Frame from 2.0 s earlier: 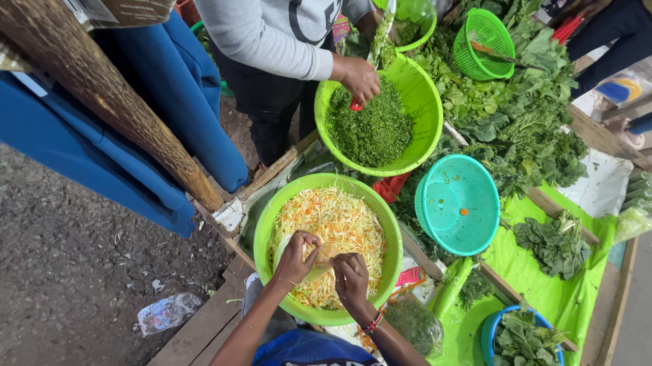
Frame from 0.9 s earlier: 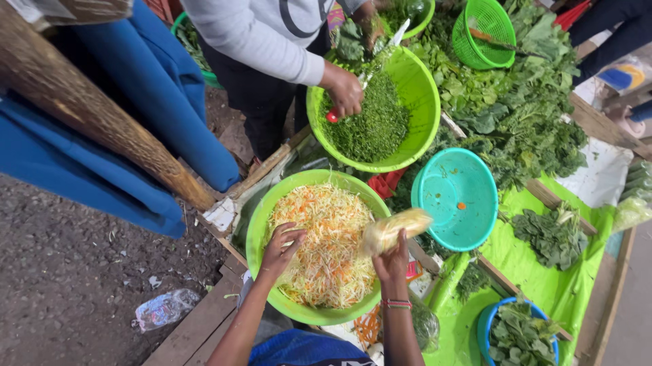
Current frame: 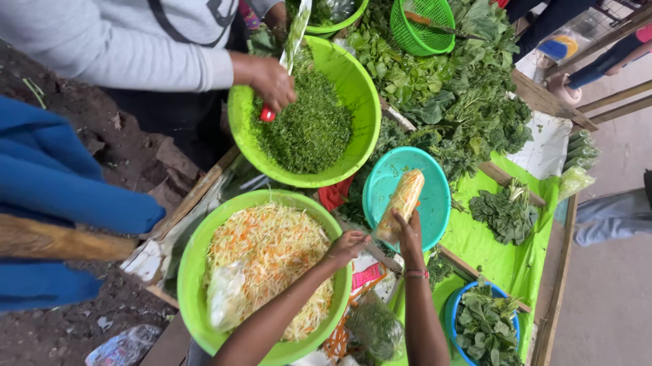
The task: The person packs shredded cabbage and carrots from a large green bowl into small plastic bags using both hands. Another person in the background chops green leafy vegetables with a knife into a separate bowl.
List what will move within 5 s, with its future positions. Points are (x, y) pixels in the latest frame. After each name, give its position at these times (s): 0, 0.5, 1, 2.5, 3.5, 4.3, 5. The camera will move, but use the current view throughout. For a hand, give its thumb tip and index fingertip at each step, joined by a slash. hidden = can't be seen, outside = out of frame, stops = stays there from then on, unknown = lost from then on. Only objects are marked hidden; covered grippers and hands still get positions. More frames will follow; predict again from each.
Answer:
bunch of empty clear plastic bags: (226, 295) (226, 295) (226, 295) (242, 316) (254, 300) (249, 268) (254, 263)
left hand: (371, 239)/(362, 233) (394, 229)/(387, 230) (359, 233)/(360, 235) (259, 299)/(234, 271) (244, 303)/(234, 280) (238, 268)/(211, 236) (125, 322)/(157, 286)
right hand: (395, 213)/(402, 205) (401, 193)/(408, 196) (403, 201)/(419, 196) (253, 292)/(257, 281) (314, 253)/(310, 249) (285, 249)/(279, 233) (279, 256)/(274, 246)

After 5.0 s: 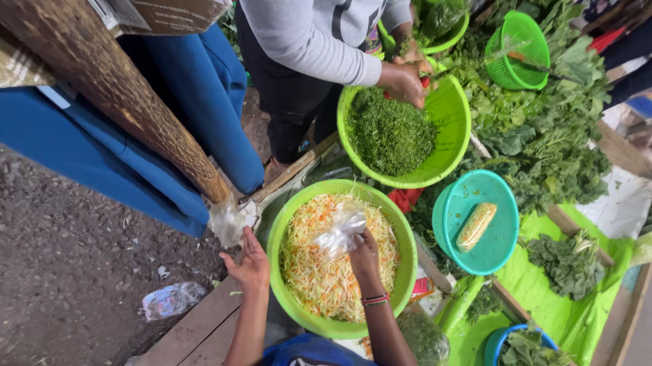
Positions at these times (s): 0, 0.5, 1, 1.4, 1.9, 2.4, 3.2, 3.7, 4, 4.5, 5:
bunch of empty clear plastic bags: (341, 232) (315, 240) (301, 212) (285, 212) stops
small crumpled piece of clear plastic: (226, 221) (213, 243) (222, 264) (230, 282) (240, 304) stops
thin clear plastic bag: hidden hidden (341, 248) (342, 246) (337, 244) (349, 246) (313, 239) (302, 236) (313, 234) (319, 236) (328, 241)
left hand: (218, 254)/(245, 233) (293, 220)/(293, 221) (269, 188)/(243, 185) (345, 253)/(338, 238) (327, 237)/(324, 239) (343, 259)/(335, 250) (299, 242)/(296, 247) (285, 240)/(283, 249) (301, 237)/(301, 244) (305, 239)/(305, 245) (317, 236)/(318, 241)
right hand: (355, 235)/(352, 226) (345, 241)/(341, 238) (353, 234)/(351, 234) (352, 238)/(360, 230) (358, 246)/(380, 234) (364, 254)/(362, 248) (349, 257)/(363, 242) (356, 238)/(357, 230) (335, 254)/(352, 230) (344, 250)/(354, 228) (356, 252)/(366, 229)

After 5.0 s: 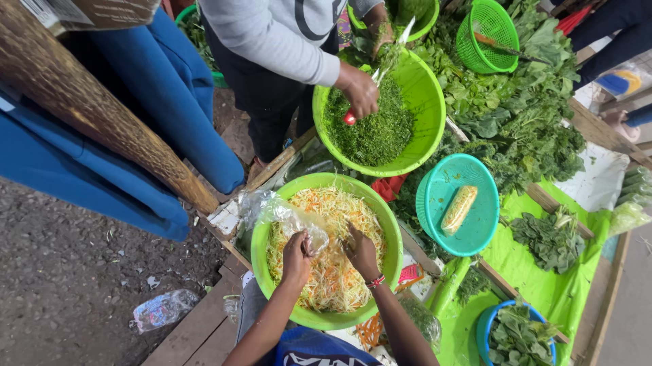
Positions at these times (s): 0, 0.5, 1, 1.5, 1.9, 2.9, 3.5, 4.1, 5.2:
thin clear plastic bag: (314, 236) (329, 230) (331, 235) (335, 229) (334, 231) (339, 243) (328, 236) (306, 229) (330, 218)
left hand: (303, 232)/(304, 236) (328, 235)/(330, 228) (324, 241)/(328, 233) (333, 241)/(333, 233) (335, 245)/(336, 238) (343, 266)/(345, 255) (336, 230)/(336, 221) (290, 224)/(292, 223) (319, 211)/(320, 211)
right hand: (344, 245)/(352, 221) (346, 251)/(342, 240) (341, 253)/(344, 240) (341, 250)/(345, 242) (342, 251)/(358, 236) (346, 256)/(353, 241) (343, 238)/(345, 232) (306, 236)/(318, 216) (343, 229)/(349, 218)

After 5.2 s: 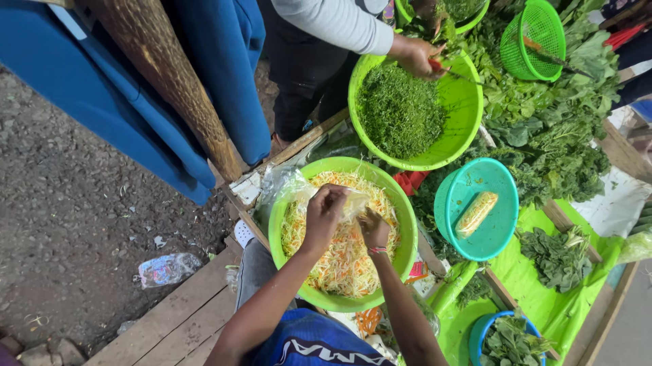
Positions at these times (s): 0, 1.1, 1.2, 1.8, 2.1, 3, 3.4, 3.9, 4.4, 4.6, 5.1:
thin clear plastic bag: (351, 205) (350, 225) (352, 229) (345, 228) (351, 225) (360, 234) (359, 214) (335, 205) stops
left hand: (346, 196)/(347, 196) (347, 219)/(352, 217) (350, 223)/(354, 220) (346, 236)/(350, 228) (360, 243)/(363, 238) (363, 218)/(362, 215) (352, 199)/(352, 198) (328, 190)/(329, 191) stops
right hand: (359, 218)/(366, 208) (366, 241)/(367, 230) (369, 239)/(377, 227) (353, 243)/(359, 241) (359, 241)/(371, 233) (369, 226)/(373, 221) (383, 214)/(379, 206) (319, 235)/(329, 230) (359, 223)/(367, 212) (346, 226)/(359, 208) (350, 219)/(365, 201)

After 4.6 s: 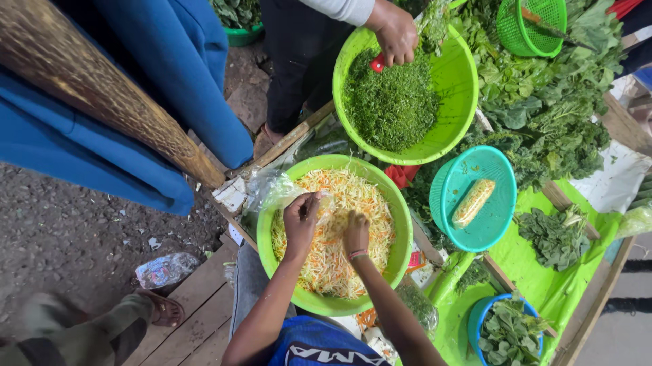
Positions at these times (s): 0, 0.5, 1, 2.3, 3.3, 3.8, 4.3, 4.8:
thin clear plastic bag: (323, 206) (319, 206) (309, 207) (328, 237) (320, 226) (323, 228) (334, 241) (359, 236)
left hand: (319, 196)/(322, 201) (315, 194)/(318, 198) (311, 207)/(314, 207) (334, 241)/(336, 235) (328, 240)/(333, 236) (333, 243)/(335, 236) (326, 230)/(327, 223) (343, 236)/(348, 226)
right hand: (338, 225)/(351, 206) (342, 217)/(357, 198) (362, 221)/(373, 210) (342, 254)/(355, 236) (340, 262)/(349, 247) (346, 257)/(352, 240) (347, 251)/(349, 244) (375, 246)/(375, 241)

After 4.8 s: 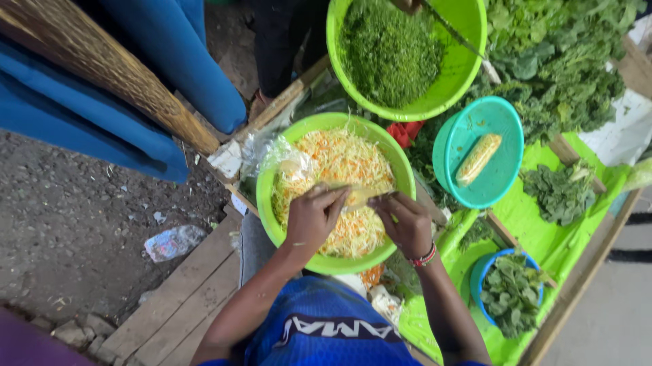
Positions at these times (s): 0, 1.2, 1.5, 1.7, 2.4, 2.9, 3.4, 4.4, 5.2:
thin clear plastic bag: (358, 194) (301, 183) (302, 182) (320, 190) (313, 184) (320, 185) (337, 193) stops
left hand: (341, 195)/(346, 185) (287, 183)/(290, 182) (288, 182)/(290, 178) (312, 185)/(316, 181) (336, 191)/(337, 188) (326, 182)/(325, 179) (324, 182)/(325, 174) (322, 184)/(320, 178) (324, 184)/(322, 179)
right hand: (374, 203)/(373, 198) (327, 210)/(326, 201) (342, 197)/(341, 190) (355, 195)/(352, 191) (339, 194)/(350, 176) (352, 195)/(330, 185) (350, 194)/(354, 187) (369, 214)/(354, 187) (363, 206)/(365, 204)

